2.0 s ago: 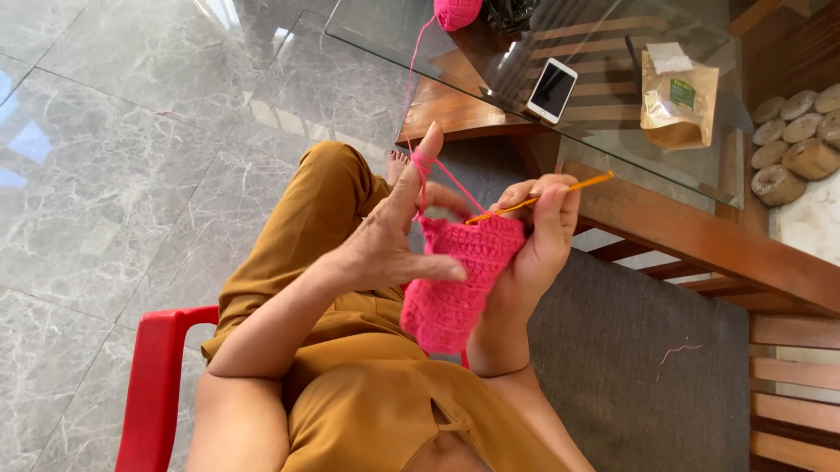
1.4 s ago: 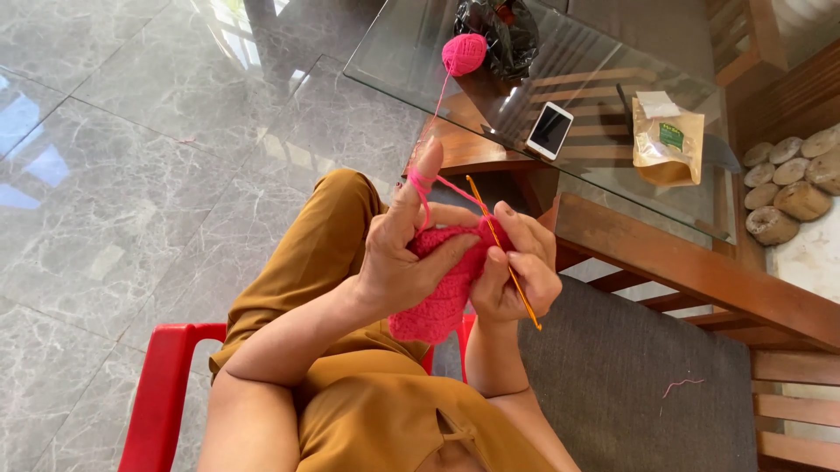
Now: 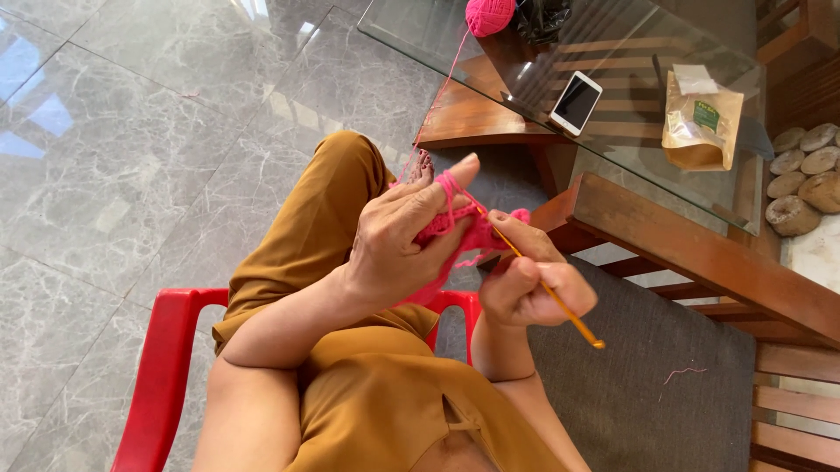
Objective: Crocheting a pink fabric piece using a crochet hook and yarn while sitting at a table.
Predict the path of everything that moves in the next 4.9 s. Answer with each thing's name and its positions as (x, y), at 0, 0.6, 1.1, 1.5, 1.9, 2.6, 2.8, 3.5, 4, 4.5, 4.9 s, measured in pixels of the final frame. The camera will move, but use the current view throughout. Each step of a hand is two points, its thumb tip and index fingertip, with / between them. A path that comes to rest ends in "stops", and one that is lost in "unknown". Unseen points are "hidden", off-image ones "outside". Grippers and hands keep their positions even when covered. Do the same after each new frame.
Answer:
orange crochet hook: (535, 277) (535, 267) (531, 233) (508, 221) (479, 237) (545, 261) (550, 260) (504, 247) (521, 253) (543, 272) (553, 269)
pink crocheted fabric piece: (459, 243) (405, 281) (391, 286) (421, 271) (424, 284) (397, 286) (395, 293) (436, 284) (410, 284) (399, 294) (397, 300)
left hand: (467, 212)/(472, 162) (463, 250)/(469, 176) (442, 248)/(452, 232) (464, 225)/(411, 108) (469, 223)/(416, 120) (453, 240)/(443, 114) (453, 247)/(460, 138) (471, 219)/(459, 154) (461, 248)/(450, 126) (450, 240)/(469, 180) (453, 268)/(479, 217)
right hand: (524, 268)/(525, 267) (541, 277)/(543, 270) (551, 225)/(548, 223) (526, 223)/(528, 225) (475, 245)/(488, 248) (555, 263)/(558, 264) (559, 259)/(564, 259) (487, 236)/(500, 240) (536, 273)/(541, 265) (564, 286)/(569, 278) (577, 274)/(577, 265)

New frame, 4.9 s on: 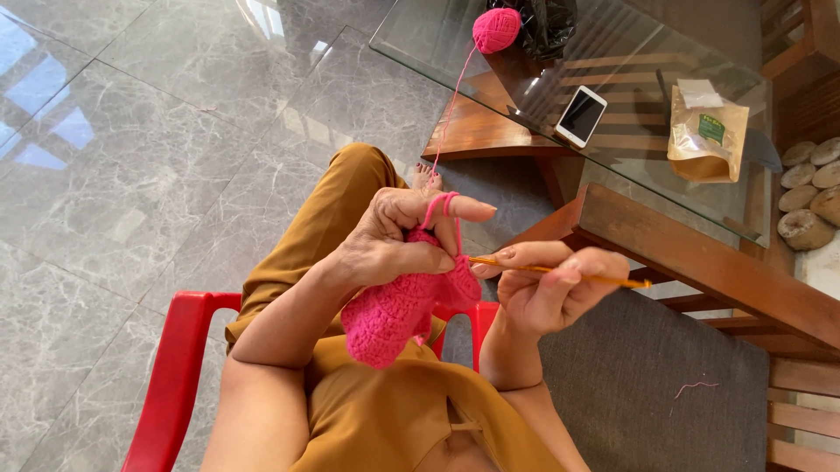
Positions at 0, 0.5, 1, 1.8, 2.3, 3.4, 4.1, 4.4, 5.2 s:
orange crochet hook: (556, 271) (553, 260) (557, 241) (507, 205) (510, 227) (546, 264) (543, 270) (552, 254) (505, 198)
pink crocheted fabric piece: (404, 299) (396, 297) (435, 289) (438, 269) (437, 277) (410, 280) (394, 300) (406, 296) (425, 254)
left hand: (459, 269)/(484, 220) (457, 263)/(475, 239) (472, 251)/(479, 210) (466, 214)/(445, 117) (491, 217)/(424, 104) (453, 248)/(452, 138) (431, 269)/(497, 221) (466, 274)/(503, 195) (468, 208)/(454, 107)
right hand: (580, 276)/(580, 267) (568, 259)/(573, 255) (581, 241)/(582, 238) (529, 203)/(528, 207) (516, 232)/(533, 235) (557, 275)/(567, 266) (562, 277)/(562, 266) (579, 257)/(574, 248) (531, 193)/(524, 197)

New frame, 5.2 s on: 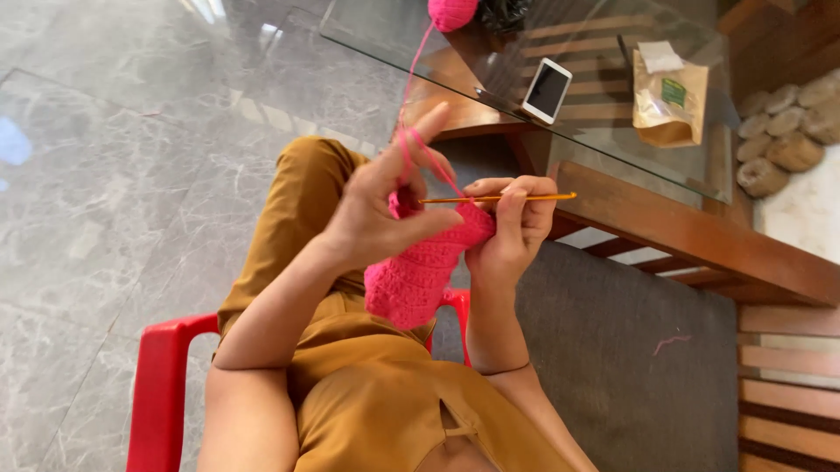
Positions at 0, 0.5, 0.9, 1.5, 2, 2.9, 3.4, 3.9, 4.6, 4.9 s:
orange crochet hook: (497, 198) (492, 115) (494, 68) outside (474, 40) (465, 50) (463, 35) (465, 50) (488, 47) (488, 48)
pink crocheted fabric piece: (420, 262) (462, 211) (459, 159) (410, 85) (478, 28) (442, 33) (418, 20) (422, 52) (419, 69) (397, 66)
left hand: (462, 213)/(441, 112) (375, 123)/(355, 120) (386, 50)/(374, 55) (426, 66)/outside (435, 47)/(431, 47) (404, 41)/(371, 26) (404, 2)/(365, 7) (404, 31)/(363, 37) (420, 51)/(386, 24) (410, 41)/(389, 21)
right hand: (524, 193)/(516, 196) (505, 93)/(506, 105) (506, 41)/(508, 52) outside (458, 52)/(469, 48) (446, 75)/(464, 59) (449, 49)/(466, 39) (450, 64)/(464, 53) (484, 60)/(492, 53) (498, 57)/(496, 57)

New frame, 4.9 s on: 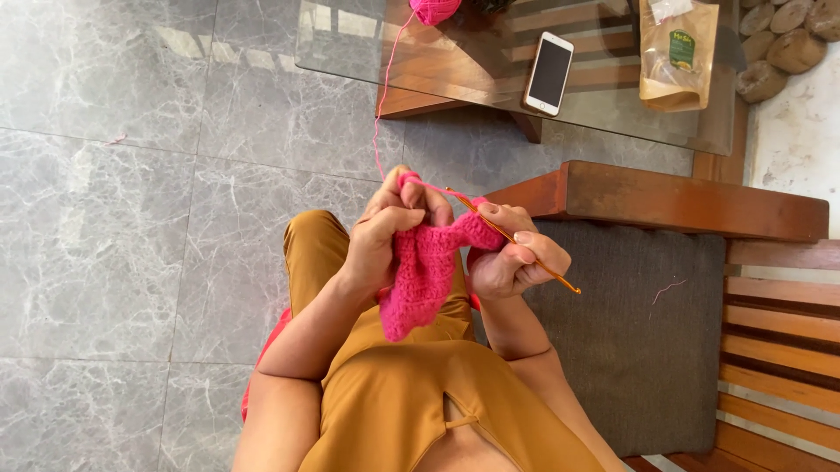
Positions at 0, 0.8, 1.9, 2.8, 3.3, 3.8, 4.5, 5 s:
orange crochet hook: (512, 240) (524, 210) (513, 278) (544, 280) (530, 214) (549, 247) (553, 268) (514, 240)
pink crocheted fabric piece: (428, 265) (432, 281) (469, 242) (430, 275) (455, 267) (457, 279) (458, 287) (440, 286)
left hand: (428, 220)/(402, 198) (459, 251)/(410, 218) (456, 236)/(427, 239) (441, 256)/(417, 232) (432, 225)/(438, 244) (463, 246)/(429, 223) (470, 255)/(433, 226) (461, 251)/(432, 217)
right hand: (526, 261)/(520, 245) (554, 202)/(535, 205) (493, 280)/(496, 278) (558, 299)/(550, 280) (562, 207)/(549, 210) (578, 252)/(565, 247) (574, 281)/(564, 268) (529, 236)/(537, 236)

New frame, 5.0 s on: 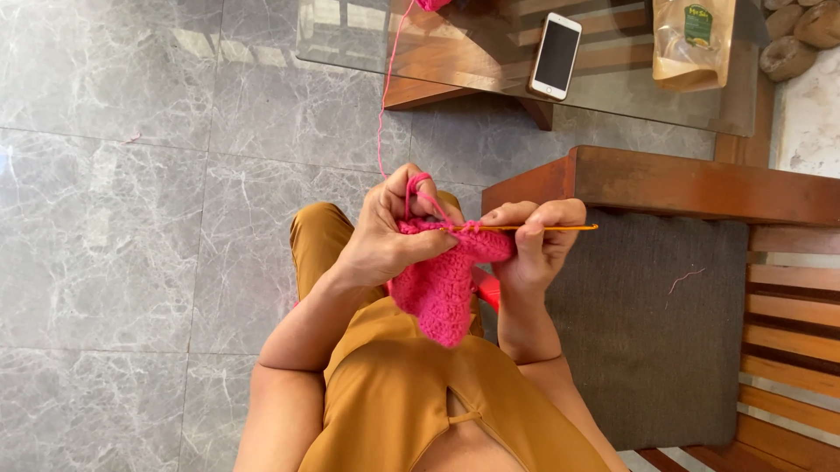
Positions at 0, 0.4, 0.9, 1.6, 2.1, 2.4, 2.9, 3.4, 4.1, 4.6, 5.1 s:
orange crochet hook: (517, 228) (511, 217) (502, 234) (514, 242) (527, 270) (538, 255) (502, 209) (481, 230) (508, 247) (545, 267) (546, 295)
pink crocheted fabric piece: (441, 275) (454, 250) (453, 259) (448, 264) (450, 264) (456, 276) (465, 273) (453, 258) (460, 274) (451, 288) (447, 290)
left hand: (461, 240)/(431, 206) (456, 215)/(431, 143) (465, 224)/(415, 139) (456, 247)/(429, 142) (444, 239)/(456, 187) (443, 245)/(469, 215) (473, 226)/(459, 164) (471, 221)/(450, 164) (475, 253)/(409, 128) (455, 271)/(411, 130) (454, 266)/(454, 150)
right hand: (532, 224)/(541, 223) (529, 213)/(536, 215) (503, 237)/(516, 238) (532, 250)/(532, 243) (534, 275)/(545, 267) (548, 253)/(553, 251) (531, 207)/(530, 209) (467, 241)/(484, 245) (523, 268)/(527, 255) (575, 280)/(573, 268) (561, 313)/(564, 301)

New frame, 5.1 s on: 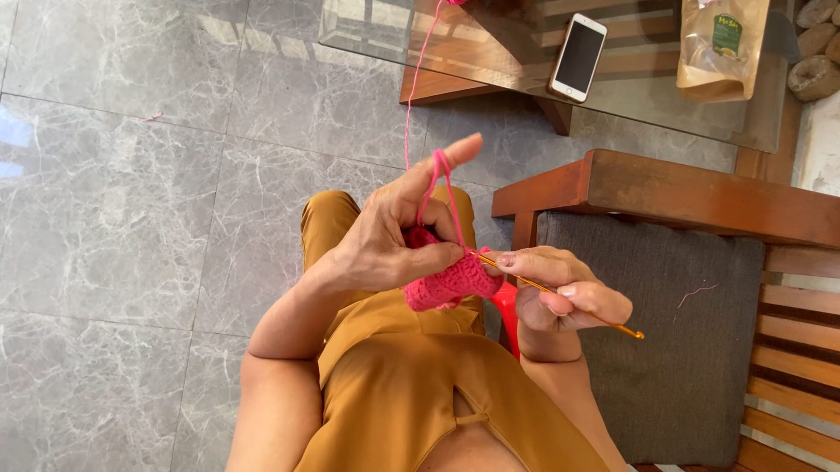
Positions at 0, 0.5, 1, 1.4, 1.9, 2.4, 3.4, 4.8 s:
orange crochet hook: (551, 291) (546, 231) (560, 237) (563, 208) (511, 224) (498, 216) (479, 222) (465, 220)
pink crocheted fabric piece: (451, 278) (449, 285) (468, 226) (466, 252) (458, 266) (457, 271) (441, 242) (440, 245)
left hand: (460, 255)/(469, 139) (466, 264)/(508, 223) (468, 213)/(479, 181) (464, 229)/(477, 210) (461, 220)/(434, 145) (466, 224)/(440, 152) (452, 221)/(432, 147) (461, 221)/(403, 119)
right hand: (565, 309)/(569, 299) (566, 220)/(564, 222) (575, 242)/(573, 244) (574, 200)/(575, 207) (523, 229)/(539, 223) (511, 221)/(511, 218) (477, 235)/(485, 229) (463, 232)/(466, 237)

